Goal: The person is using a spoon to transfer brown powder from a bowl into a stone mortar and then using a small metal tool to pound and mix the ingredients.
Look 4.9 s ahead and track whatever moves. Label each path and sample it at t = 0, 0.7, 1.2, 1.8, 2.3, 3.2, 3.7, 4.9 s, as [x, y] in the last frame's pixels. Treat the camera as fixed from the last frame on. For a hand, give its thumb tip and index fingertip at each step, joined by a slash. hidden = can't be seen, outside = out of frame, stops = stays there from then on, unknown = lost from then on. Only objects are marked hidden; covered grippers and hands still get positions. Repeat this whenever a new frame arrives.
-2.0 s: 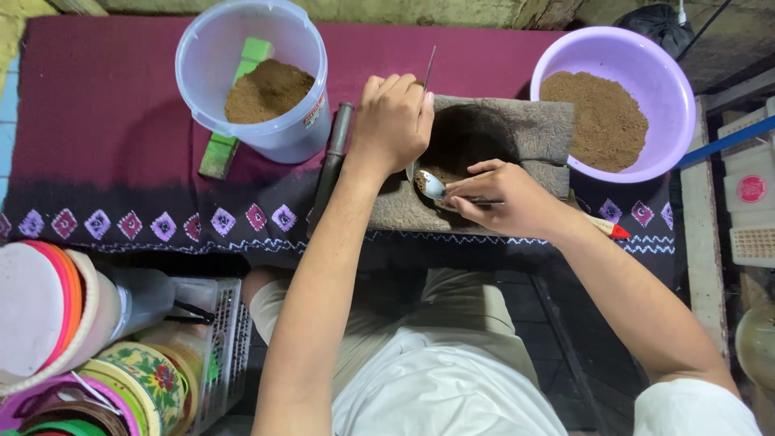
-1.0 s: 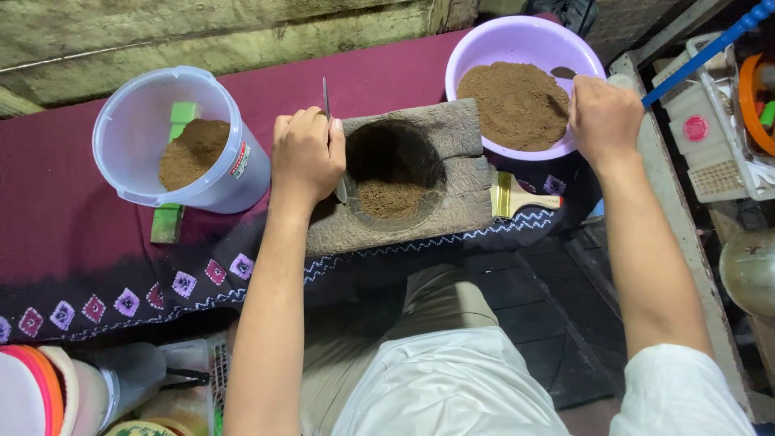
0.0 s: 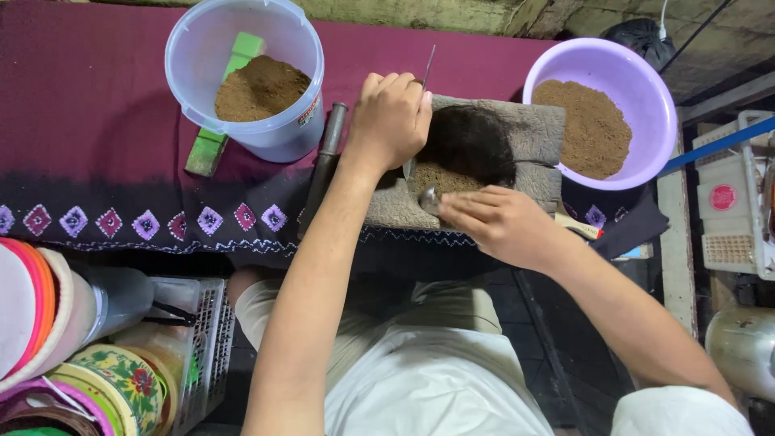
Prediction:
metal spoon: [453, 206] [500, 151] [471, 144] [466, 155] [486, 160] [476, 174] [473, 189] [479, 202]
right hand: [466, 225]/[440, 212] [513, 155]/[518, 156] [502, 163]/[492, 146] [499, 169]/[480, 150] [518, 180]/[500, 155] [510, 192]/[486, 166] [523, 202]/[483, 179] [501, 206]/[507, 212]

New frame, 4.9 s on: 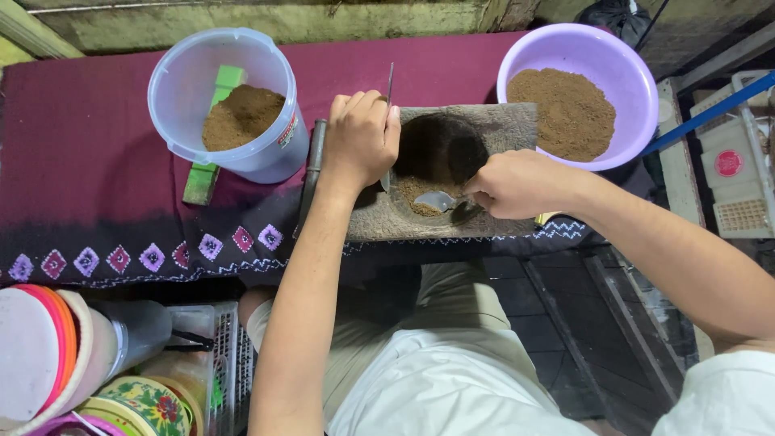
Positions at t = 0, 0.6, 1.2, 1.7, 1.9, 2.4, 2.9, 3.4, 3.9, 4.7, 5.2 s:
metal spoon: [460, 200] [471, 170] [615, 83] [451, 44] [417, 80] [419, 54] [422, 54] [421, 54] stops
metal spoon: [387, 126] [386, 122] [387, 124] [386, 133] [387, 133] [416, 173] [435, 201] [437, 193] [424, 208] [403, 201] [412, 192]
left hand: [395, 112]/[385, 129] [398, 107]/[386, 123] [394, 105]/[382, 128] [395, 114]/[391, 122] [399, 114]/[391, 120] [428, 159]/[439, 150] [447, 188]/[445, 181] [449, 180]/[449, 166] [437, 194]/[449, 187] [397, 185]/[423, 173] [415, 186]/[426, 166]
right hand: [481, 201]/[489, 205] [501, 151]/[490, 163] [632, 103]/[628, 90] [468, 72]/[464, 61] [427, 80]/[425, 75] [435, 83]/[438, 63] [451, 70]/[440, 73] [444, 61]/[436, 65] [448, 68]/[437, 70] [442, 64]/[435, 64] [443, 71]/[434, 71]

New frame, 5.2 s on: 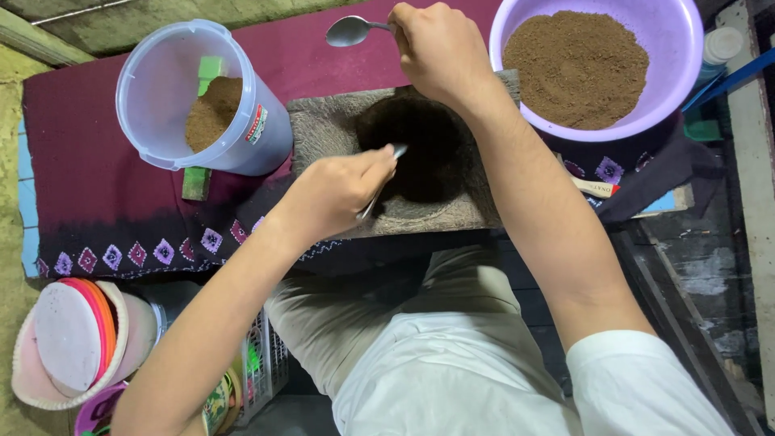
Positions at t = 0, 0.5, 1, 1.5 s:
metal spoon: [379, 184] [378, 204] [386, 204] [396, 199]
left hand: [383, 177]/[392, 154] [358, 206]/[374, 201] [366, 205]/[392, 185] [381, 184]/[409, 167]

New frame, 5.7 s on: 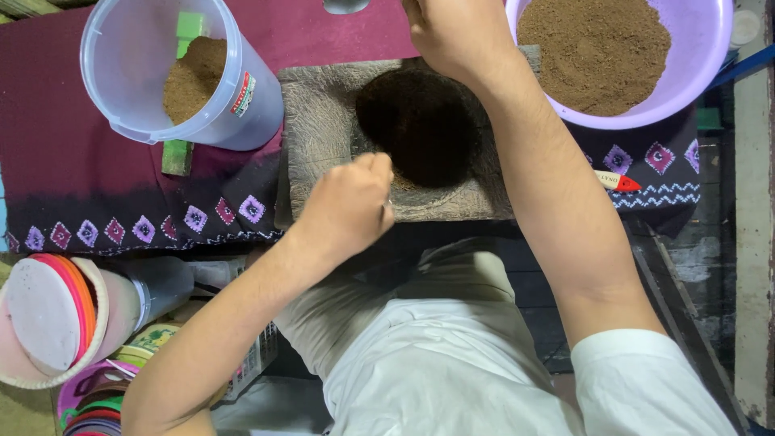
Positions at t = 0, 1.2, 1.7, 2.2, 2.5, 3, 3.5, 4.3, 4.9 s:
metal spoon: hidden hidden hidden hidden [472, 88] [424, 147] [433, 180] [456, 137] outside
metal spoon: [386, 197] [404, 207] [349, 113] [342, 80] [338, 74] [333, 90] [334, 90] [342, 77] [343, 80]
left hand: [376, 201]/[377, 188] [394, 202]/[393, 202] [370, 104]/[358, 122] [345, 50]/[342, 84] [339, 49]/[338, 80] [332, 59]/[329, 91] [333, 58]/[334, 89] [346, 46]/[336, 75] [345, 41]/[336, 82]

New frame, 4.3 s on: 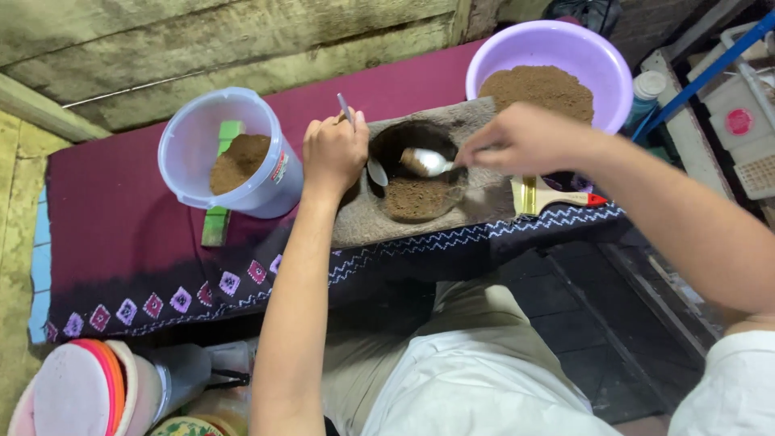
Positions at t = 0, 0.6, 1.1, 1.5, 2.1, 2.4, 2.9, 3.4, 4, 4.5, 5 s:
metal spoon: [453, 163] [589, 56] [409, 167] [429, 194] [432, 193] [414, 172] [449, 190] [434, 211] [458, 159] [564, 93] [448, 147]
right hand: [472, 167]/[462, 167] [602, 82]/[614, 71] [451, 172]/[430, 165] [478, 189]/[430, 187] [471, 197]/[441, 183] [457, 182]/[421, 168] [484, 188]/[469, 180] [449, 210]/[467, 210] [480, 167]/[471, 161] [575, 98]/[566, 102] [480, 167]/[470, 156]

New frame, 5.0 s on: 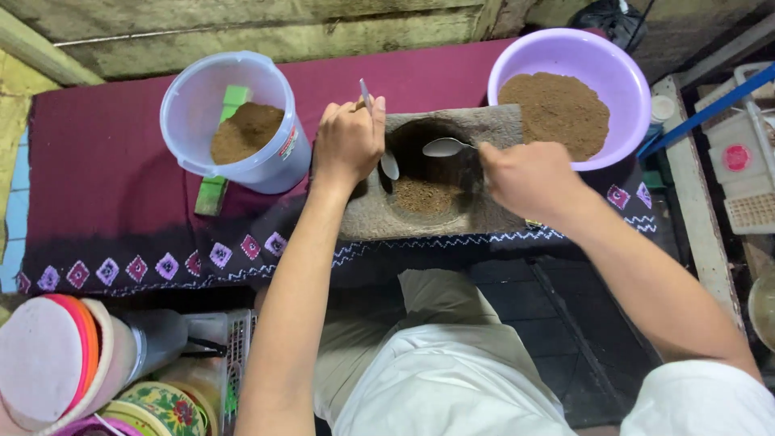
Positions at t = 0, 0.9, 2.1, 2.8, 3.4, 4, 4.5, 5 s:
metal spoon: [470, 147] [438, 180] [454, 149] [449, 176] [450, 178] [444, 162] [454, 157] [455, 151]
right hand: [500, 172]/[491, 159] [478, 196]/[447, 173] [492, 175]/[467, 149] [487, 190]/[457, 166] [489, 194]/[461, 168] [475, 181]/[466, 166] [487, 178]/[469, 157] [487, 179]/[470, 154]

